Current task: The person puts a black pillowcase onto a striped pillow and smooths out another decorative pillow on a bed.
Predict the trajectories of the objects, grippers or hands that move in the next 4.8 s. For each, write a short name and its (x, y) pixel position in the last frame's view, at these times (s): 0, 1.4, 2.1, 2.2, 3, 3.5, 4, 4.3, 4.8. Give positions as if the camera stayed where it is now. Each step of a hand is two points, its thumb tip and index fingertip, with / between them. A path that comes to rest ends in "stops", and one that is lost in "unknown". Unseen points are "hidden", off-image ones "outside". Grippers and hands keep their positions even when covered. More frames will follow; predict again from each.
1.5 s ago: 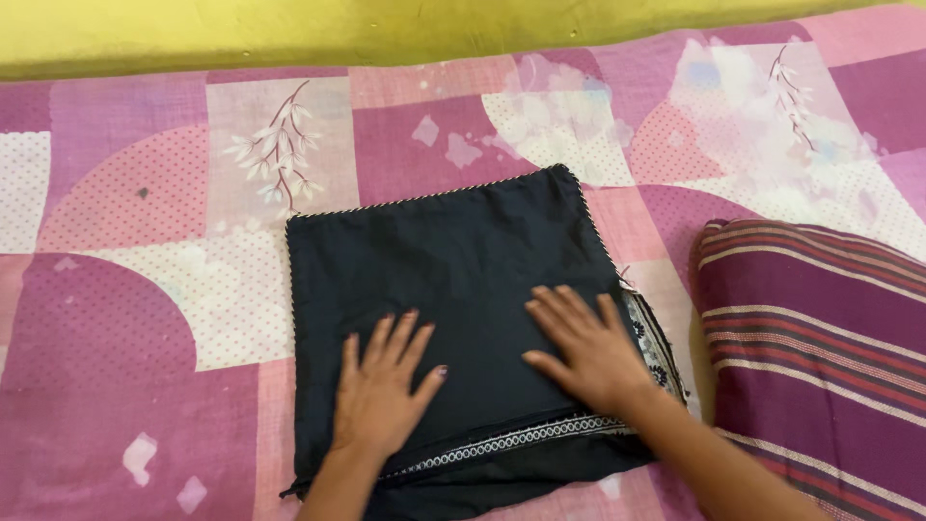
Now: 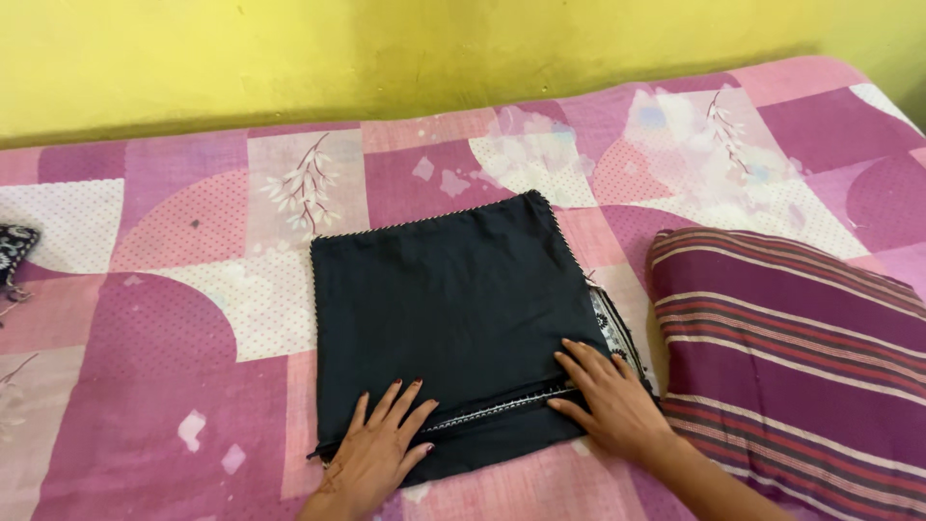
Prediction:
left hand: (428, 447)/(430, 400) (432, 431)/(397, 375) (454, 370)/(421, 327) (465, 362)/(435, 321) (438, 285)/(423, 253) (385, 280)/(365, 251) (376, 371)/(358, 337) (380, 390)/(362, 348) (551, 345)/(530, 302)
right hand: (554, 404)/(557, 350) (567, 385)/(598, 321) (477, 354)/(471, 325) (463, 358)/(462, 327) (436, 289)/(430, 257) (538, 265)/(547, 230) (579, 341)/(586, 298) (596, 364)/(607, 322) (811, 351)/(847, 330)

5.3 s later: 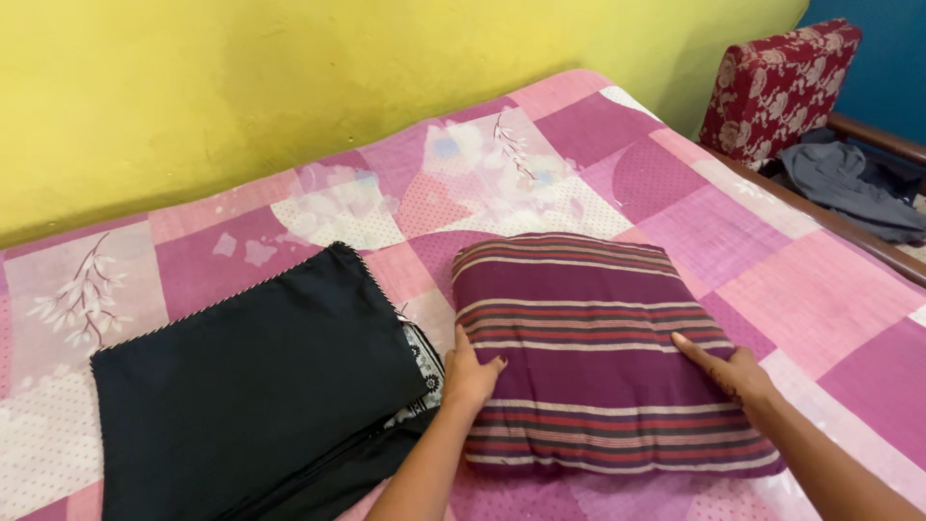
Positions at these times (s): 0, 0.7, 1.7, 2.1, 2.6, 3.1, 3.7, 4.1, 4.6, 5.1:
purple striped pillow: (600, 355) (403, 358) (365, 417) stops
left hand: (502, 358)/(456, 323) (266, 390)/(224, 355) (323, 351)/(310, 315) (250, 346)/(225, 319) (204, 408)/(168, 377) (315, 374)/(281, 327) (334, 463)/(319, 406) (226, 504)/(200, 451) (362, 462)/(337, 407) outside/(328, 457)
right hand: (681, 339)/(723, 361) (460, 318)/(512, 288) (319, 332)/(321, 297) (360, 298)/(371, 265) (427, 335)/(439, 294) (366, 437)/(362, 383) (388, 433)/(373, 375) (517, 386)/(536, 334) (343, 461)/(342, 386) outside/(364, 443)

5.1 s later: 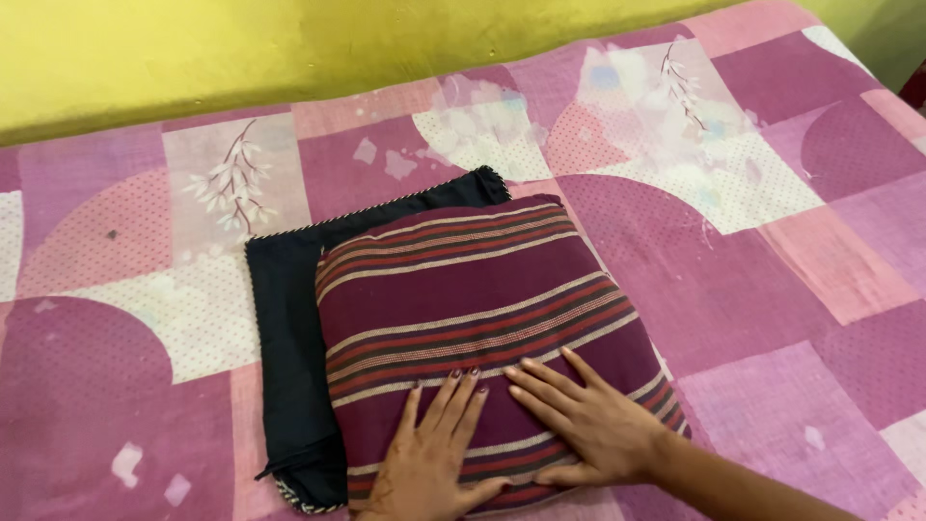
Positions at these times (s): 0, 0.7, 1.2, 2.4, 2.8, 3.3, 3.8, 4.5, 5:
left hand: (505, 482)/(476, 385) (439, 400)/(419, 320) (486, 378)/(472, 327) (453, 223)/(423, 169) (427, 262)/(398, 230) (362, 295)/(322, 282) (406, 357)/(365, 317) (445, 352)/(429, 300) (394, 340)/(316, 341)
right hand: (537, 475)/(515, 380) (606, 325)/(580, 275) (510, 368)/(516, 310) (467, 206)/(495, 157) (477, 249)/(486, 215) (526, 257)/(546, 223) (617, 306)/(644, 293) (538, 340)/(537, 292) (577, 287)/(591, 301)

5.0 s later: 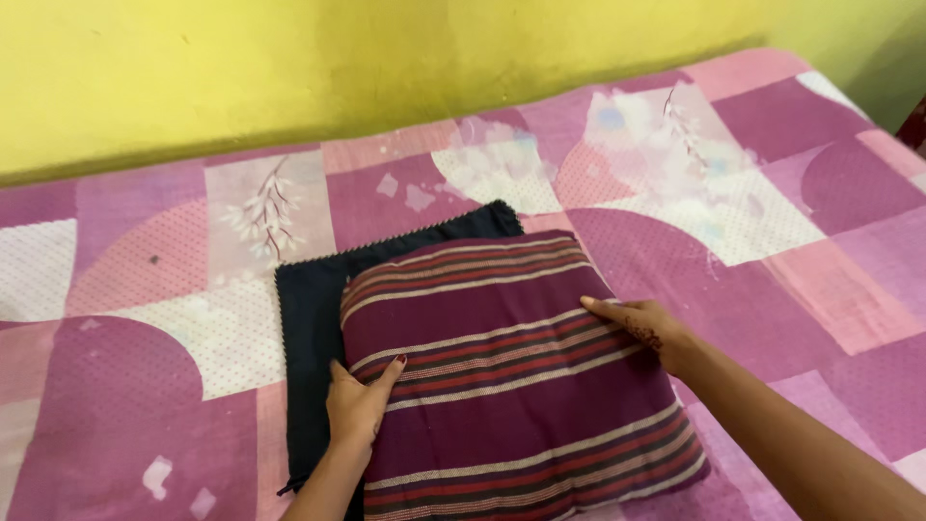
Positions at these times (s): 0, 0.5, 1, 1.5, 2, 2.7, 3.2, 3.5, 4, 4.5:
purple striped pillow: (509, 376) (491, 210) (491, 343) (501, 359) stops
left hand: (406, 357)/(331, 358) (268, 224)/(319, 224) (358, 372)/(391, 412) (445, 227)/(429, 198) (470, 363)/(454, 315) (455, 335)/(419, 288) (508, 415)/(483, 364) (497, 454)/(466, 388) (401, 358)/(349, 322) (477, 329)/(454, 290)
right hand: (583, 306)/(597, 322) (656, 204)/(643, 168) (632, 382)/(611, 365) (525, 263)/(571, 207) (539, 356)/(531, 308) (550, 315)/(554, 270) (537, 401)/(529, 350) (611, 417)/(602, 357) (613, 325)/(608, 291) (490, 325)/(489, 283)

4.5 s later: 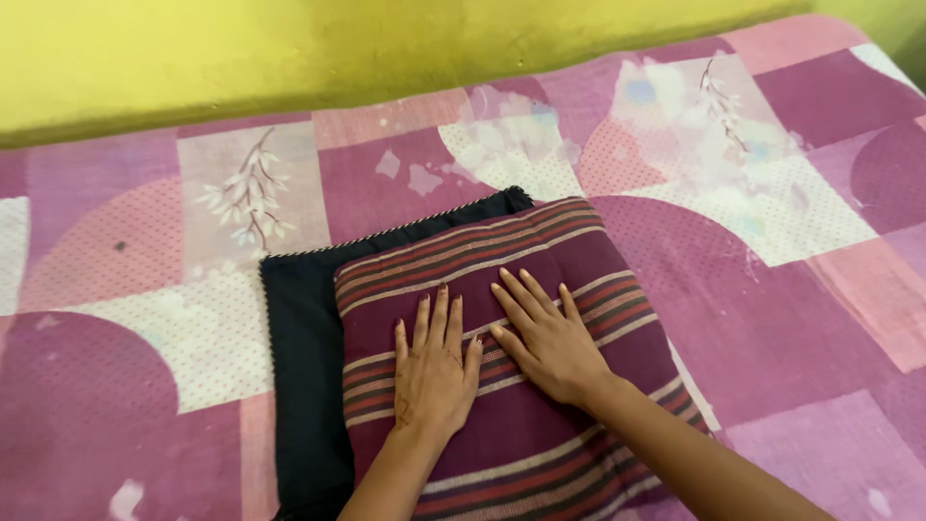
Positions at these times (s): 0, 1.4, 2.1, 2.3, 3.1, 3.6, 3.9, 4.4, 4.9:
black pillowcase: (305, 369) (305, 369) (305, 369) (305, 369) (372, 251) (396, 265) stops
purple striped pillow: (509, 362) (527, 380) (584, 412) (563, 396) (562, 381) (562, 381) (562, 386) (576, 391) (490, 395)
left hand: (481, 339)/(456, 294) (379, 374)/(379, 366) (396, 375)/(377, 378) (341, 342)/(309, 330) (221, 220)/(225, 233) (341, 317)/(308, 272) (358, 401)/(357, 357) (430, 380)/(380, 350) (324, 391)/(313, 373)
right hand: (497, 335)/(496, 286) (625, 313)/(653, 321) (647, 309)/(669, 295) (581, 297)/(598, 277) (500, 153)/(519, 154) (550, 252)/(581, 224) (601, 300)/(633, 262) (648, 328)/(670, 293) (582, 366)/(601, 318)

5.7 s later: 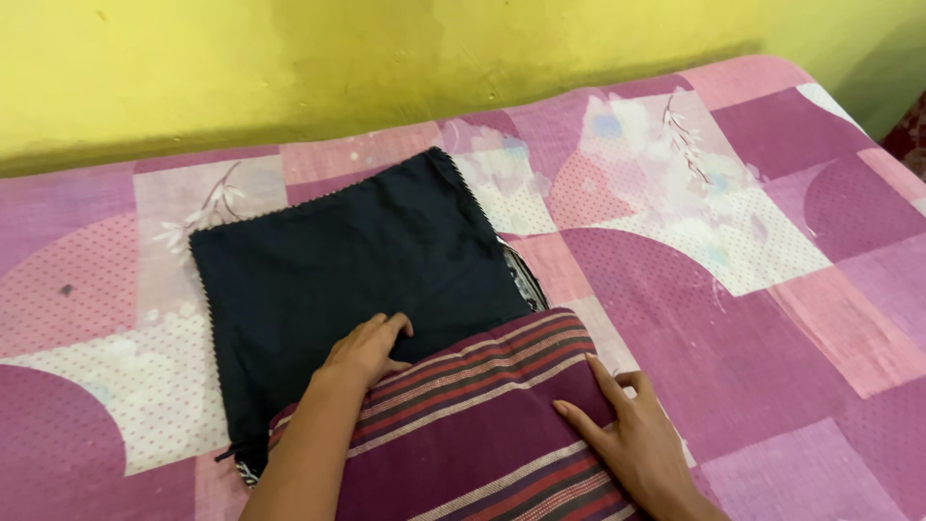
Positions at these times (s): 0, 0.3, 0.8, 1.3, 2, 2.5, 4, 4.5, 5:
black pillowcase: (362, 287) (356, 287) (332, 284) (347, 283) (348, 288) (336, 291) (323, 284) (318, 280) (352, 293)
purple striped pillow: (470, 446) (465, 448) (477, 425) (476, 445) (485, 406) (464, 400) (448, 398) (426, 400) (463, 410)
left hand: (405, 371)/(405, 336) (403, 361)/(410, 343) (416, 284)/(413, 264) (319, 386)/(326, 369) (208, 457)/(220, 421) (227, 452)/(224, 427) (466, 200)/(453, 183) (482, 170)/(483, 165) (491, 306)/(495, 290)
right hand: (562, 402)/(593, 351) (561, 408)/(590, 357) (491, 365)/(501, 302) (464, 373)/(465, 330) (324, 486)/(293, 418) (314, 477)/(314, 405) (467, 389)/(460, 305) (449, 423)/(423, 340) (508, 307)/(514, 270)

